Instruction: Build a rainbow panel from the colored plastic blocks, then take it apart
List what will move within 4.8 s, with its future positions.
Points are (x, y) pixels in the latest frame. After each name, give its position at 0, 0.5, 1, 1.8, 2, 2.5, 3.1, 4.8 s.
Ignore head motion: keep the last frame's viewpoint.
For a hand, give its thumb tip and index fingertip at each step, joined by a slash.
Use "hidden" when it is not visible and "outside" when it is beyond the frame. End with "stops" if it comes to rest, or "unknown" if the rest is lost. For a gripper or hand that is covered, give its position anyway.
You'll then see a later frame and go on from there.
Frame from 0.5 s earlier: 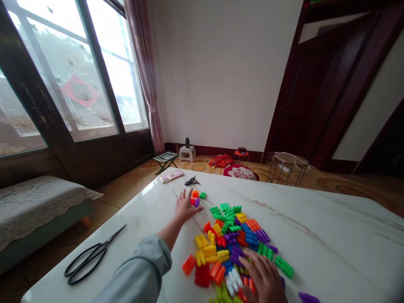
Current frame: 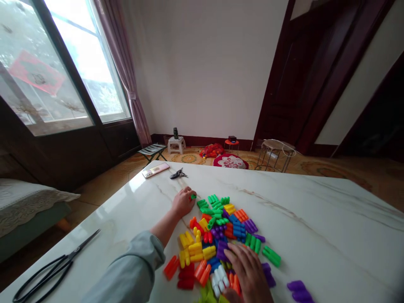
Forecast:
pile of colored plastic blocks: (221, 244) (218, 248) (221, 260) (222, 269) (221, 252) (218, 251) (219, 249) (223, 276)
small bunch of orange, purple and green blocks: (192, 197) (188, 206) hidden hidden hidden hidden hidden hidden
wide purple block piece: (300, 292) (300, 292) (300, 292) (274, 290) (269, 290) hidden hidden hidden
left hand: (194, 200)/(197, 197) (190, 209)/(194, 208) (222, 214)/(223, 209) outside/(235, 299) outside/(234, 283) (212, 252)/(207, 221) (213, 256)/(214, 225) unknown
right hand: (223, 292)/(223, 251) (222, 286)/(223, 253) (224, 279)/(224, 252) unknown

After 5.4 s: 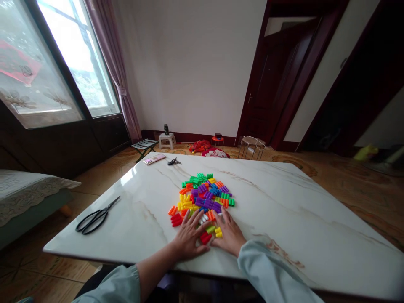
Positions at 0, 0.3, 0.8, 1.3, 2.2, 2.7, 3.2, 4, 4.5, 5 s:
left hand: (210, 251)/(213, 223) (208, 247)/(212, 223) (209, 246)/(212, 223) (208, 247)/(211, 224) (206, 223)/(203, 203) (212, 223)/(205, 198) (211, 223)/(205, 200) (211, 241)/(207, 211) (213, 236)/(206, 208) (213, 235)/(206, 207)
right hand: (213, 245)/(214, 213) (215, 237)/(215, 218) (212, 237)/(215, 217) (211, 240)/(215, 219) (219, 200)/(222, 193) (216, 181)/(217, 181) (225, 204)/(226, 197) (221, 223)/(226, 209) (217, 207)/(215, 204) (228, 182)/(225, 182)

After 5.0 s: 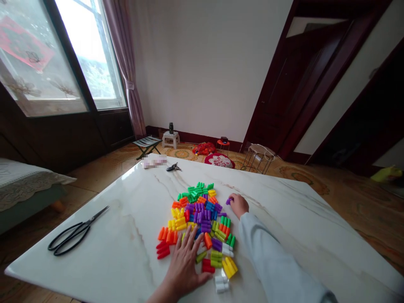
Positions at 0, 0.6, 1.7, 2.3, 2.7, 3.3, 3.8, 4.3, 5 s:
blue block piece: hidden hidden hidden (235, 221) (233, 246) stops
purple block piece: hidden hidden hidden (219, 207) (219, 207) (218, 207) (239, 203) (237, 202) (229, 200)
left hand: (209, 274)/(204, 234) (208, 268)/(203, 232) (204, 267)/(206, 241) stops
right hand: (233, 201)/(229, 200) (227, 246)/(233, 232) (212, 212)/(203, 202) (237, 220)/(234, 217) (229, 229)/(235, 235) (219, 211)/(218, 203) (241, 206)/(241, 207) (241, 203)/(237, 200) (232, 203)/(230, 202)

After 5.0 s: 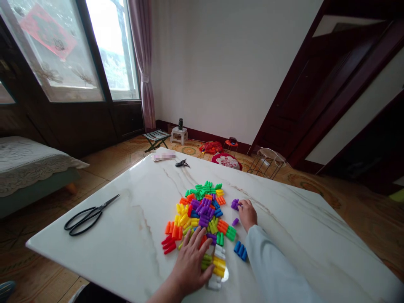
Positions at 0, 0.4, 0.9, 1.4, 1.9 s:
purple block piece: (204, 221) (204, 221) (207, 216) (243, 227) (249, 223)
right hand: (240, 206)/(238, 204) (212, 212)/(204, 204) (206, 209)/(201, 206) (239, 227)/(243, 234) (250, 224)/(252, 220)

